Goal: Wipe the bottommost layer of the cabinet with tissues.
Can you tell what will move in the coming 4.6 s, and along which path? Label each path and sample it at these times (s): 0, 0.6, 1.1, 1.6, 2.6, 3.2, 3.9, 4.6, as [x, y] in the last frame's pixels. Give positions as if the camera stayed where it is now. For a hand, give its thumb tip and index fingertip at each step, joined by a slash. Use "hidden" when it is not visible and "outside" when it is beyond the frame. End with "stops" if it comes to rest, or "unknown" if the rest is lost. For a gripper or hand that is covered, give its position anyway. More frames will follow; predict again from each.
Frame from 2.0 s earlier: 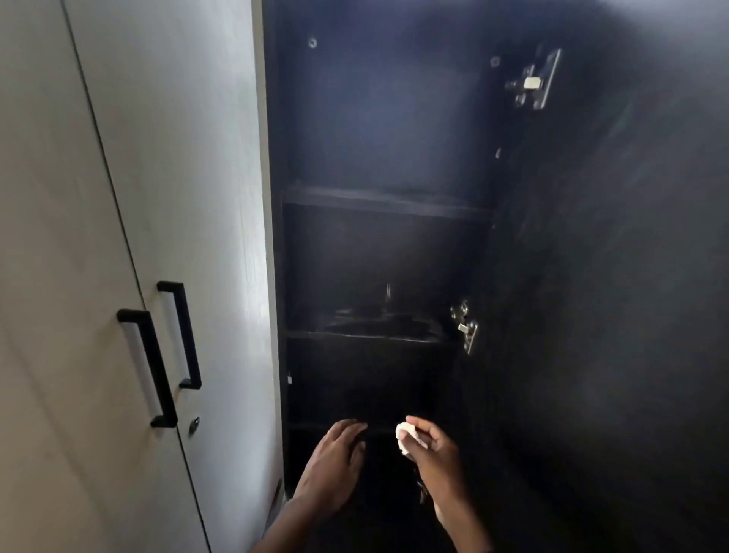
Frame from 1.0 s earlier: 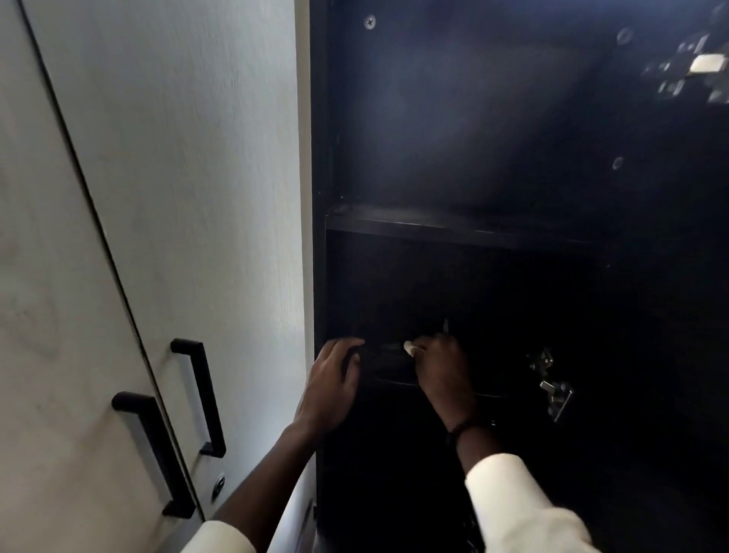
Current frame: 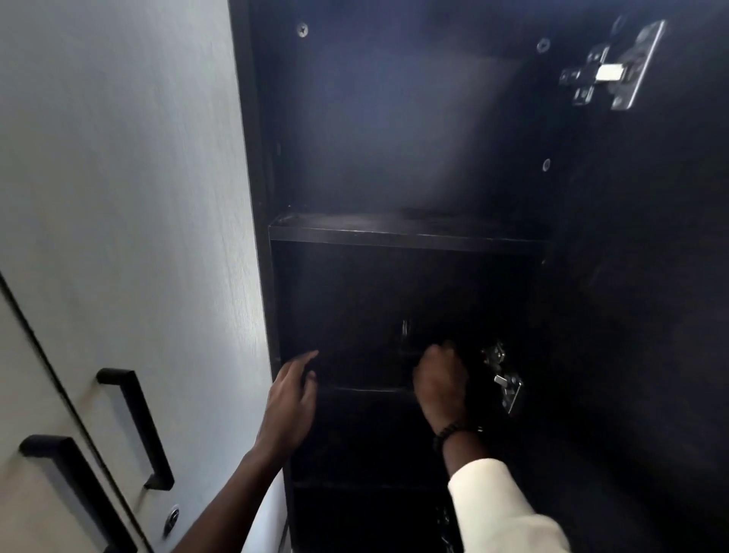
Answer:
crumpled white tissue: hidden hidden [372, 382] [462, 375] [393, 384] [434, 418] [425, 445] [432, 446]
left hand: [309, 375]/[315, 352] [349, 375]/[355, 354] [337, 373]/[343, 351] [330, 373]/[336, 353] [317, 382]/[325, 358] [314, 436]/[328, 421] [342, 471]/[353, 452] [324, 465]/[334, 449]
right hand: [430, 362]/[425, 363] [463, 363]/[458, 363] [382, 400]/[365, 382] [472, 398]/[465, 392] [407, 398]/[388, 376] [449, 432]/[445, 418] [422, 459]/[425, 447] [432, 471]/[439, 465]

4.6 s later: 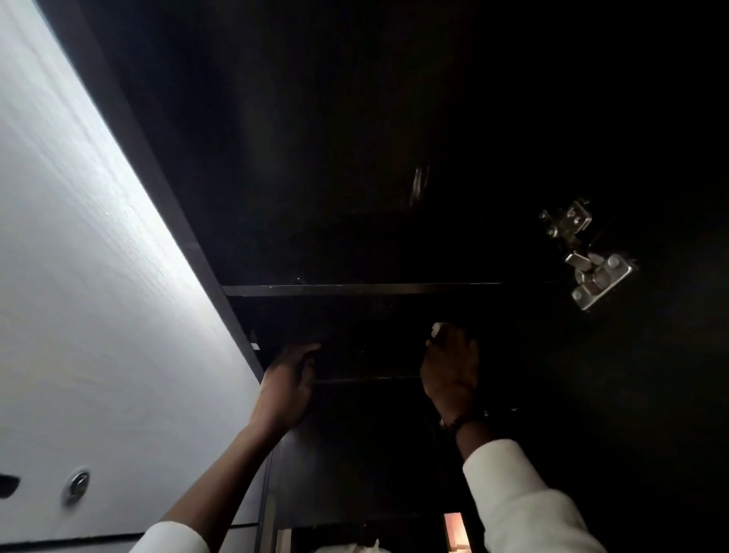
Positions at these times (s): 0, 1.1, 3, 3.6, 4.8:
crumpled white tissue: [436, 331] [279, 351] [442, 200] [417, 220] [297, 255]
left hand: [306, 364]/[318, 344] [265, 396]/[269, 383] [337, 322]/[355, 321] [271, 292]/[291, 283] [237, 304]/[250, 290]
right hand: [437, 358]/[443, 349] [292, 370]/[277, 346] [414, 236]/[412, 227] [419, 267]/[427, 275] [300, 257]/[296, 247]

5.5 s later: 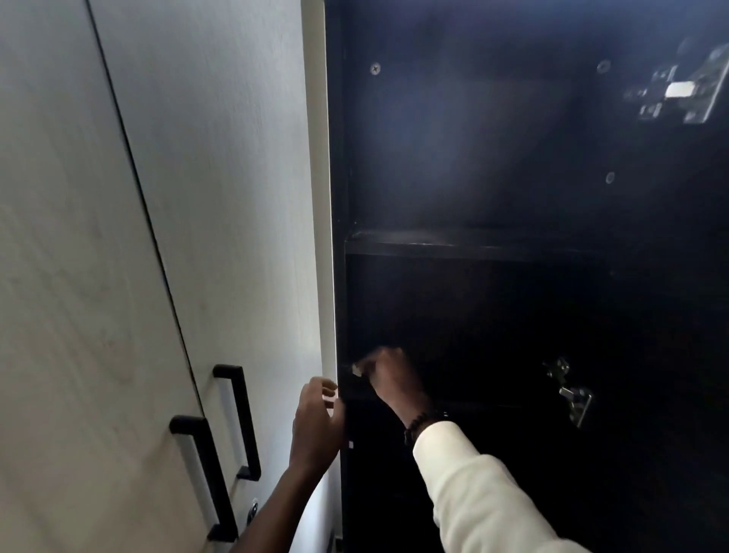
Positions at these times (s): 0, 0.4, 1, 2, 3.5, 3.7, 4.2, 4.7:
crumpled white tissue: [358, 369] [357, 386] [364, 218] [370, 224] [413, 238] [443, 237] [397, 230] [358, 224]
left hand: [339, 399]/[338, 391] [344, 397]/[343, 389] [354, 267]/[354, 241] [371, 276]/[366, 241] [373, 276]/[372, 236] [376, 277]/[378, 236] [351, 274]/[353, 241] [335, 282]/[325, 257]
right hand: [368, 366]/[358, 367] [367, 380]/[358, 383] [366, 213]/[365, 216] [386, 225]/[387, 229] [424, 250]/[416, 238] [461, 248]/[443, 236] [503, 231]/[517, 242] [366, 229]/[363, 240]

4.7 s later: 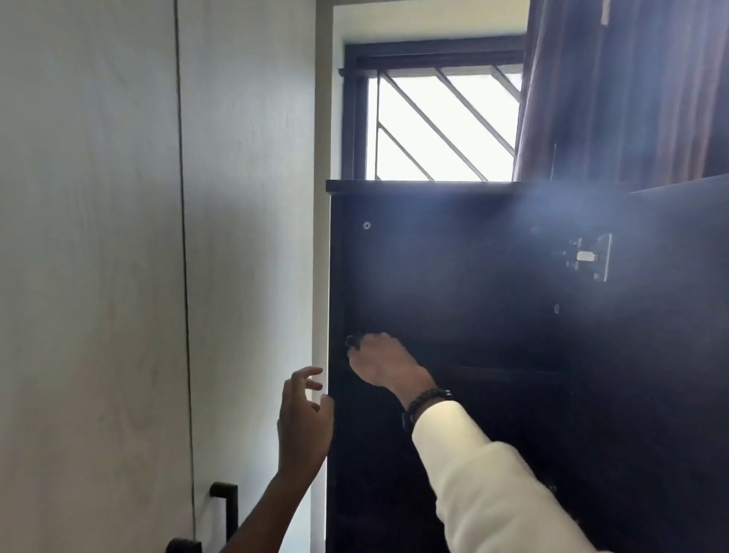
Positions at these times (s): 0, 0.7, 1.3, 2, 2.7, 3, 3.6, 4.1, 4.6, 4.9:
crumpled white tissue: [351, 341] [416, 357] [506, 365] [484, 502] outside outside outside outside outside outside
left hand: [328, 395]/[320, 372] [349, 390]/[346, 361] [368, 403]/[368, 375] [402, 506]/[414, 487] outside outside outside outside outside outside
right hand: [357, 346]/[355, 354] [423, 370]/[417, 358] [520, 378]/[513, 365] [491, 509]/[486, 500] outside outside outside outside outside outside

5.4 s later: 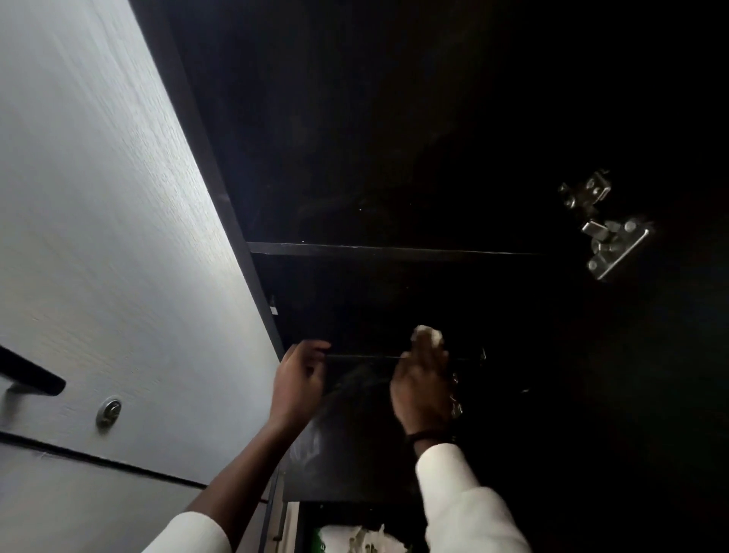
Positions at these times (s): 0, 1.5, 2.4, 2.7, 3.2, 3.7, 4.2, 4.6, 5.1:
crumpled white tissue: [427, 335] [315, 447] [426, 379] [385, 388] [432, 440] [419, 444] [435, 432] [440, 421] [447, 463]
left hand: [316, 364]/[328, 347] [306, 457]/[310, 443] [339, 429]/[339, 406] [349, 421]/[352, 400] [370, 429]/[375, 407] [381, 430]/[387, 409] [390, 430]/[396, 409] [393, 435]/[399, 415] [409, 471]/[413, 449]
right hand: [410, 365]/[419, 348] [317, 474]/[312, 450] [422, 400]/[426, 388] [385, 409]/[384, 393] [401, 455]/[427, 443] [406, 467]/[411, 451] [416, 459]/[426, 440] [415, 432]/[437, 418] [436, 486]/[442, 470]

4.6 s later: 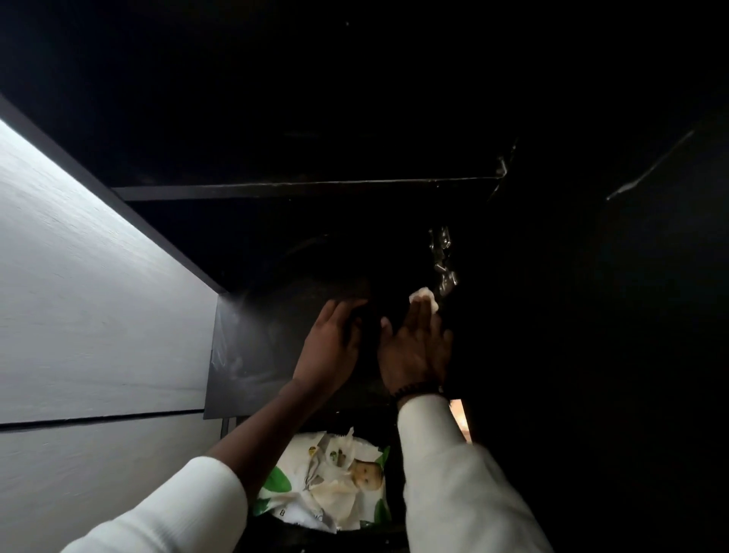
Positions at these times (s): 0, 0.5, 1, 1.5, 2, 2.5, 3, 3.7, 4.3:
crumpled white tissue: [424, 300] [433, 352] [372, 388] [388, 336] [409, 356] [334, 368] [226, 320] [245, 379] [353, 263]
left hand: [356, 322]/[364, 297] [380, 367]/[386, 339] [344, 377]/[352, 346] [224, 367]/[227, 343] [294, 377]/[301, 342] [230, 367]/[232, 344] [195, 363]/[201, 343] [198, 364]/[206, 345] [231, 341]/[233, 318]
right hand: [388, 317]/[420, 297] [417, 382]/[426, 361] [378, 417]/[371, 394] [390, 357]/[389, 344] [409, 378]/[407, 361] [341, 386]/[335, 373] [238, 333]/[230, 331] [255, 390]/[248, 385] [359, 283]/[353, 271]

